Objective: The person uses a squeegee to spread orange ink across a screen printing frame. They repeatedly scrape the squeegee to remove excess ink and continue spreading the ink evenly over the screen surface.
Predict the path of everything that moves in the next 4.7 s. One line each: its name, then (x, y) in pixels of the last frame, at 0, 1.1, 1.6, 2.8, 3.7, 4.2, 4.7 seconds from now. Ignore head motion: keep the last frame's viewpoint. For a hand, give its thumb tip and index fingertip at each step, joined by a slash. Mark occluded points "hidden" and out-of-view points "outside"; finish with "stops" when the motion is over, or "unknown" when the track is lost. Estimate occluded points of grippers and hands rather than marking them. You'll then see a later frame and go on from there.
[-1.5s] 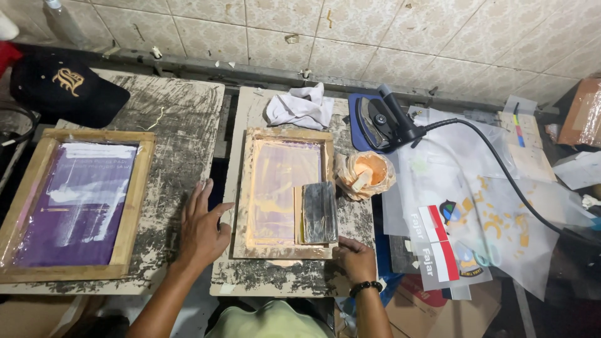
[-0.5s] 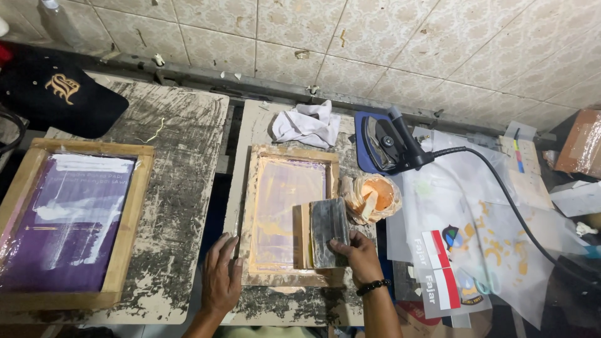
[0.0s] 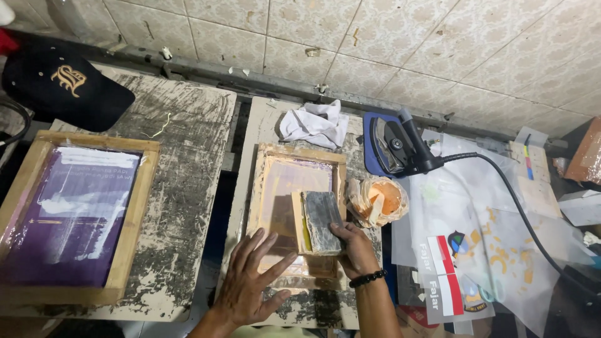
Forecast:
squeegee with dark metal handle: (317, 223) (326, 244) (326, 244) (349, 257) (293, 245) (292, 246) (289, 250)
left hand: (289, 291)/(294, 253) (258, 254)/(307, 242) (261, 226)/(304, 217) (279, 209)/(302, 191) (241, 259)/(243, 239) stops
right hand: (332, 227)/(341, 229) (339, 247)/(348, 248) (341, 247)/(351, 248) (364, 264)/(368, 259) (306, 256)/(299, 237) (313, 254)/(295, 237) (309, 259)/(292, 240)

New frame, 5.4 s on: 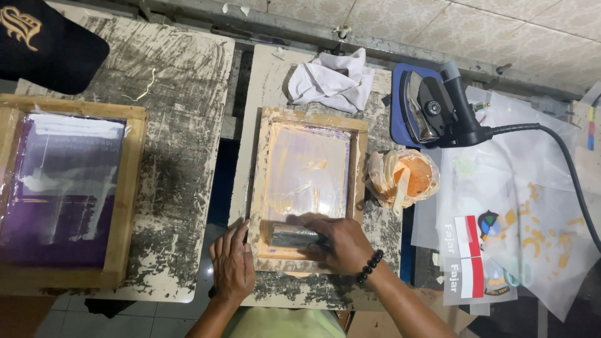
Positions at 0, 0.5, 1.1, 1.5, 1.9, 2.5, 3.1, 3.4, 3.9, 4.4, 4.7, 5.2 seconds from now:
squeegee with dark metal handle: (297, 237) (302, 215) (306, 178) (308, 159) (309, 161) (326, 231) (351, 235) (355, 235) (357, 235) (357, 225) (358, 219) (384, 233)
left hand: (245, 244)/(248, 222) (246, 244)/(249, 223) (246, 245)/(249, 222) (247, 246)/(249, 223) (246, 247)/(247, 223) (256, 265)/(256, 236) (267, 276)/(303, 259) (268, 274)/(313, 255) (267, 260)/(316, 237) (265, 218)/(315, 206) (273, 192)/(318, 184) (287, 181)/(314, 156)
right hand: (309, 252)/(301, 223) (317, 218)/(306, 202) (322, 185)/(314, 167) (328, 165)/(318, 149) (326, 161)/(319, 155) (358, 244)/(342, 227) (353, 235)/(364, 235) (359, 234)/(368, 234) (361, 232)/(367, 230) (355, 229)/(370, 223) (355, 222)/(368, 219) (379, 241)/(396, 227)

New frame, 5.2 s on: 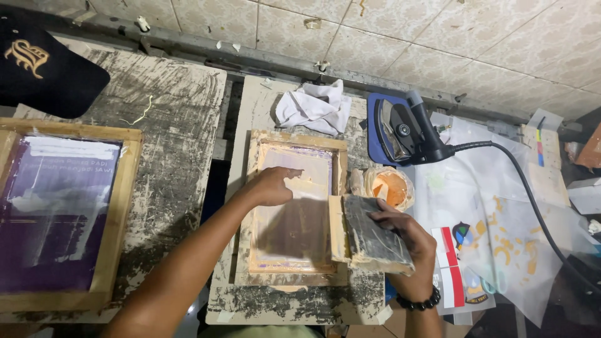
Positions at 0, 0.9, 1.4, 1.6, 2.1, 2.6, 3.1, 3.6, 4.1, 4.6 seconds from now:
squeegee with dark metal handle: (369, 234) (387, 270) (383, 255) (375, 247) (373, 248) (376, 240) (299, 239) (283, 243) (277, 246) (278, 248)
left hand: (280, 195)/(303, 172) (275, 196)/(292, 169) (285, 213)/(296, 180) (285, 253)/(293, 215) (330, 285)/(357, 221) (284, 274)/(303, 224) (232, 258)/(227, 239) stops
right hand: (365, 242)/(379, 228) (393, 275)/(401, 267) (373, 269)/(391, 258) (369, 263)/(371, 254) (351, 263)/(382, 293) (366, 256)/(370, 244) (319, 251)/(305, 235) (300, 249)/(283, 232) (297, 251)/(278, 234) (291, 257)/(280, 238)

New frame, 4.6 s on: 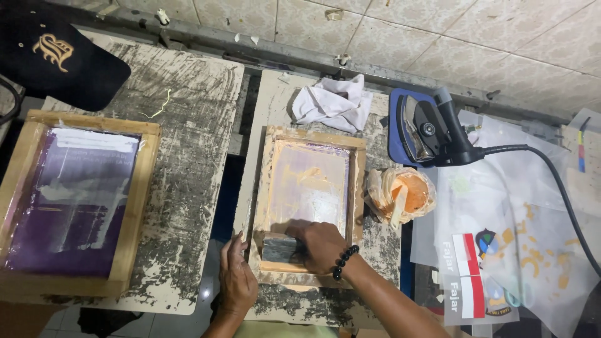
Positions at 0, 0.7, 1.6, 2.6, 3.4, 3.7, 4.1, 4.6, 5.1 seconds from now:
squeegee with dark metal handle: (285, 249) (291, 240) (308, 238) (288, 249) (287, 215) (290, 205) (291, 189) (292, 168) (293, 158)
left hand: (241, 258)/(239, 237) (241, 259)/(241, 236) (270, 279)/(263, 273) (275, 279)/(264, 270) (280, 281)/(262, 279) stops
right hand: (298, 259)/(288, 239) (297, 251)/(292, 225) (322, 251)/(315, 231) (297, 260)/(285, 237) (299, 222)/(293, 205) (300, 209)/(296, 200) (301, 197)/(299, 184) (299, 180)/(302, 167) (306, 172)/(304, 162)

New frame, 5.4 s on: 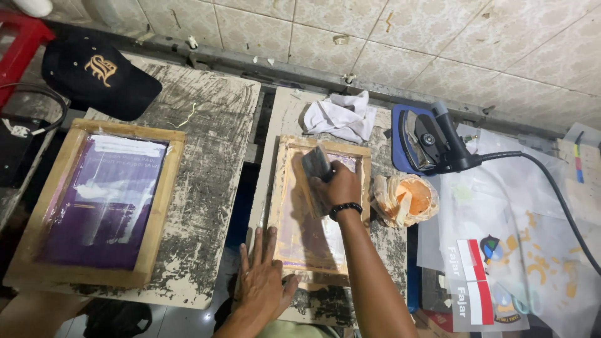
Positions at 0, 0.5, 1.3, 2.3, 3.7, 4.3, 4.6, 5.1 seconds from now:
squeegee with dark metal handle: (316, 168) (331, 230) (345, 249) (348, 241) (381, 235) (390, 239) (387, 237) (379, 234)
left hand: (299, 276)/(277, 273) (282, 269)/(279, 248) (292, 275)/(313, 257) (312, 233)/(324, 220) (302, 219)/(293, 218) (330, 222)/(336, 189) (322, 232)/(327, 188) (320, 230)/(334, 179)
right hand: (313, 180)/(322, 173) (340, 235)/(340, 222) (350, 265)/(355, 252) (358, 262)/(357, 245) (374, 243)/(393, 228) (382, 249)/(398, 238) (380, 247)/(392, 237) (373, 243)/(380, 236)

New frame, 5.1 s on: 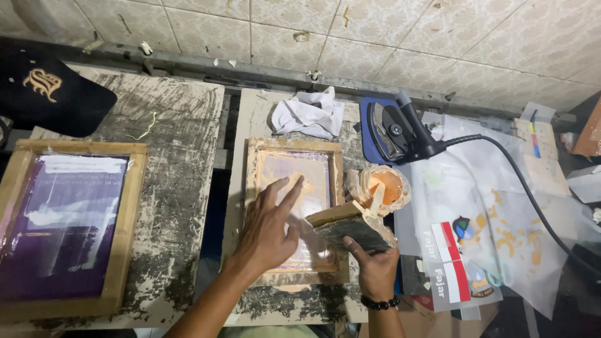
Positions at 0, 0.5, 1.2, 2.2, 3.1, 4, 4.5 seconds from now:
squeegee with dark metal handle: (351, 228) (351, 231) (352, 219) (363, 221) (280, 176) (281, 177) (280, 182)
left hand: (292, 231)/(301, 178) (319, 263)/(331, 197) (282, 247)/(298, 217) (284, 228)/(278, 223) (245, 214)/(244, 193) (245, 217)/(245, 198) (245, 218)/(245, 200)
right hand: (346, 237)/(353, 230) (337, 239)/(351, 220) (347, 230)/(363, 219) (361, 231)/(377, 218) (274, 170)/(288, 163) (277, 174)/(294, 166) (275, 178)/(291, 169)

